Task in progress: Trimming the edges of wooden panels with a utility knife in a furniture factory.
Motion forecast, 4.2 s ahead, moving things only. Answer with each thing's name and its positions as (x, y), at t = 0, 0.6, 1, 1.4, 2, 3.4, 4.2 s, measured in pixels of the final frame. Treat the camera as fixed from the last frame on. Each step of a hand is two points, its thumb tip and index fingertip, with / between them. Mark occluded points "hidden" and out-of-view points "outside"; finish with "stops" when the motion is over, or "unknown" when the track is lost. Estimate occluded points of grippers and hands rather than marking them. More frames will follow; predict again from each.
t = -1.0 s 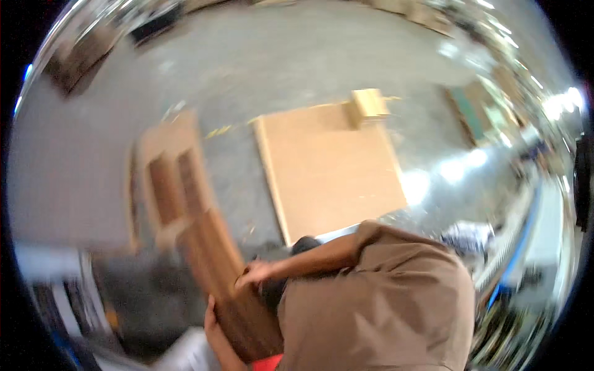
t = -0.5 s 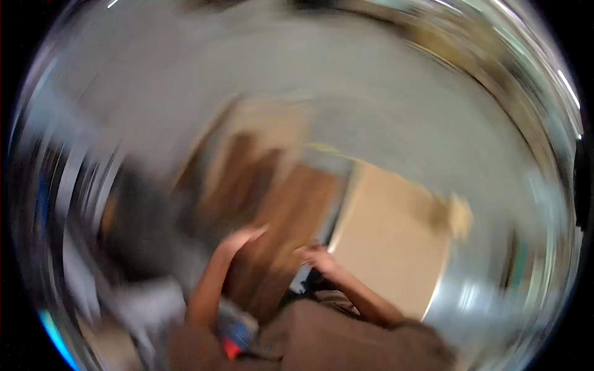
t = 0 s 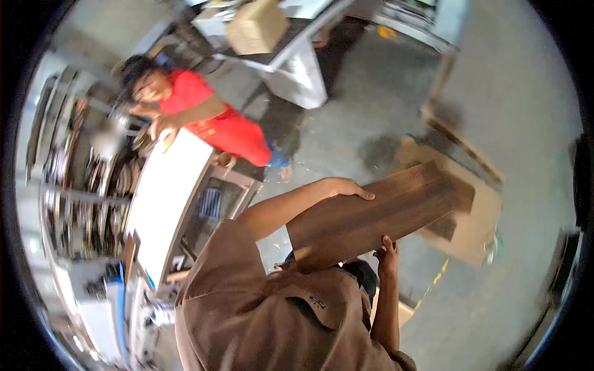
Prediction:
long dark brown wooden panels: (369, 218) (307, 201) (313, 206) (262, 229) (229, 264) (201, 223) (369, 161)
left hand: (373, 199)/(365, 201) (286, 195)/(295, 198) (275, 212)/(275, 200) (227, 255)/(221, 246) (219, 287)/(224, 294) (184, 215)/(187, 215) (371, 161)/(367, 161)
right hand: (387, 237)/(387, 235) (325, 216)/(327, 207) (334, 225)/(334, 218) (284, 244)/(287, 234) (249, 266)/(258, 259) (212, 240)/(219, 236) (349, 180)/(351, 181)

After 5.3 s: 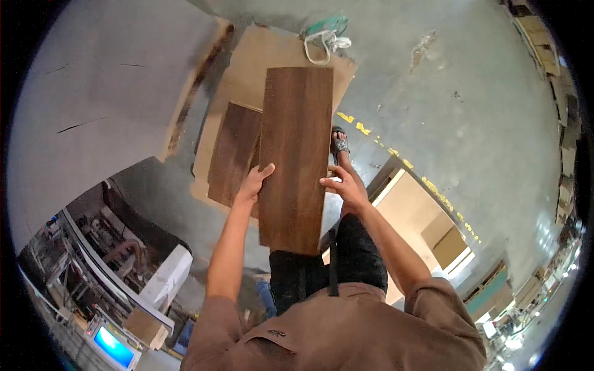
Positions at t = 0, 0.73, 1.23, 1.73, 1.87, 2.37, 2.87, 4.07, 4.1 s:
long dark brown wooden panels: (295, 158) (289, 95) (283, 92) (279, 92) (279, 92) (279, 92) hidden hidden hidden
left hand: (275, 161)/(276, 165) (272, 92)/(279, 100) (303, 160)/(304, 168) (315, 200)/(318, 199) (312, 198)/(315, 197) (269, 321)/(272, 316) (352, 296)/(359, 289) (304, 317)/(307, 312) (304, 319)/(307, 314)
right hand: (322, 178)/(325, 169) (334, 87)/(338, 93) (336, 97)/(340, 100) (403, 160)/(403, 157) (389, 154)/(388, 148) (243, 217)/(247, 217) (237, 261)/(238, 258) (233, 311)/(234, 310) (232, 313)/(233, 311)

